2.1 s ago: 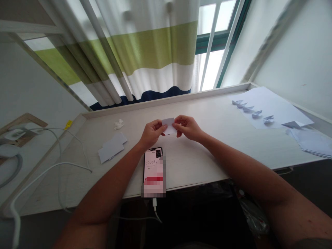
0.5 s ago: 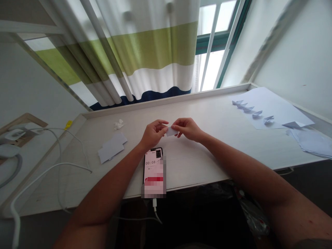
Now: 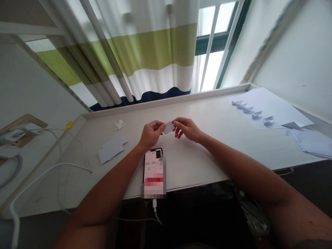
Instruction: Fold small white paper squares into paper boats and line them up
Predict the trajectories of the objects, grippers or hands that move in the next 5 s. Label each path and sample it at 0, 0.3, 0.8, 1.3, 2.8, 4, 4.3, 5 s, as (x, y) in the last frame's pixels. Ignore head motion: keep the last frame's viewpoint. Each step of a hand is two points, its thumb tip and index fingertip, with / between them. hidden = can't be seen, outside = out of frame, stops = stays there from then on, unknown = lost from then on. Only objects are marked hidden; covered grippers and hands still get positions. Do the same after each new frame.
small white folded paper: (168, 128) (168, 127) (169, 127) (168, 128) (171, 130) (173, 131) (175, 132) (170, 124)
left hand: (169, 124)/(166, 127) (168, 125)/(164, 126) (168, 127)/(165, 129) (169, 125)/(167, 126) (171, 125)/(169, 125) (177, 130)/(174, 131) (177, 131)/(175, 132) (171, 124)/(171, 126)

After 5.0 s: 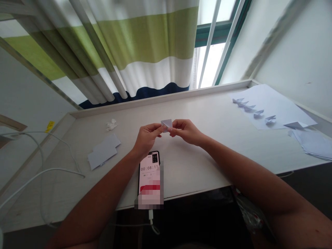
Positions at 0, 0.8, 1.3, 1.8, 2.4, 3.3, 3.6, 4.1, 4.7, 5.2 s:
small white folded paper: (167, 125) (169, 130) (167, 126) (170, 122) (174, 124) (174, 125) (173, 124) stops
left hand: (169, 125)/(168, 128) (170, 126)/(168, 129) (167, 125)/(166, 123) (171, 130)/(168, 127) (175, 132)/(172, 129) (173, 129)/(173, 129) stops
right hand: (166, 131)/(170, 132) (167, 131)/(170, 135) (167, 128)/(163, 127) (166, 128)/(169, 128) (166, 130)/(170, 119) (168, 131)/(171, 129) (168, 129)/(169, 124) (168, 128)/(168, 121) (171, 123)/(171, 120) (169, 126)/(172, 126)

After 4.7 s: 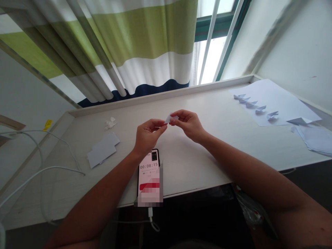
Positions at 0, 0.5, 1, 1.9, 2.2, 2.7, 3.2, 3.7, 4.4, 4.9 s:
small white folded paper: (171, 119) (171, 119) (171, 120) (172, 121) (172, 122) (171, 123) (169, 122) (166, 125) (167, 127) (164, 127)
left hand: (169, 127)/(165, 123) (169, 127)/(166, 124) (170, 127)/(167, 126) (171, 126)/(171, 129) (171, 127)/(171, 128) (172, 129)/(172, 131) (170, 127)/(168, 130) (163, 127)/(164, 121) (165, 124)/(164, 126) (164, 125)/(166, 124)
right hand: (169, 120)/(170, 117) (168, 124)/(171, 123) (166, 125)/(171, 125) (167, 126)/(173, 121) (167, 127)/(173, 118) (166, 127)/(171, 123) (170, 117)/(169, 121) (168, 124)/(167, 123) (168, 121)/(166, 127) (167, 125)/(166, 125)

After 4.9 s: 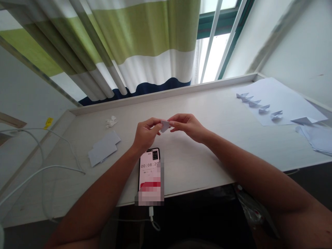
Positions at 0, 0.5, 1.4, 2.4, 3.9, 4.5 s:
left hand: (165, 124)/(167, 123) (170, 126)/(168, 128) (168, 125)/(161, 120) (167, 125)/(162, 124) (167, 126)/(165, 125) (167, 122)/(162, 117)

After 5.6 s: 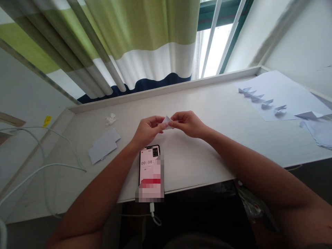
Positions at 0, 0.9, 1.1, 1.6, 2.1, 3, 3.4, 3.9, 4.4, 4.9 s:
small white folded paper: (168, 122) (168, 125) (167, 123) (170, 115) (165, 123) (167, 121) (167, 119) (166, 118) (167, 118) (168, 116)
left hand: (171, 124)/(168, 123) (171, 124)/(171, 126) (173, 125)/(170, 128) (167, 119)/(164, 122) (168, 121)/(165, 122) (168, 126)/(167, 122) (169, 128)/(168, 118) (167, 125)/(167, 119) (169, 123)/(164, 121) (167, 121)/(160, 117)
right hand: (166, 124)/(169, 125) (166, 125)/(170, 127) (165, 125)/(170, 128) (171, 117)/(175, 122) (172, 121)/(165, 118) (170, 127)/(166, 123) (169, 127)/(166, 121) (170, 125)/(166, 122) (167, 123)/(171, 122) (169, 120)/(175, 116)

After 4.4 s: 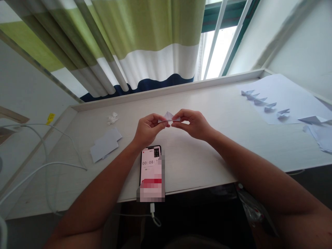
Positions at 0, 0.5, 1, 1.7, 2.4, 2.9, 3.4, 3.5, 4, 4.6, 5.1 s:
small white folded paper: (169, 118) (170, 117) (170, 121) (166, 119) (166, 122) stops
left hand: (171, 124)/(166, 122) (170, 122)/(162, 118) (174, 125)/(169, 125) (171, 121)/(170, 122) (173, 123)/(172, 127) (173, 124)/(171, 121) (172, 122)/(167, 122) (173, 123)/(168, 122) (174, 124)/(170, 124) (173, 123)/(167, 120) (173, 122)/(172, 124)
right hand: (170, 124)/(174, 123) (172, 120)/(178, 117) (169, 125)/(173, 117) (169, 123)/(173, 120) (170, 123)/(175, 122) (171, 120)/(173, 120) (171, 122)/(170, 124) (172, 121)/(171, 124) (168, 123)/(172, 121) (171, 120)/(174, 114) (170, 122)/(173, 116)

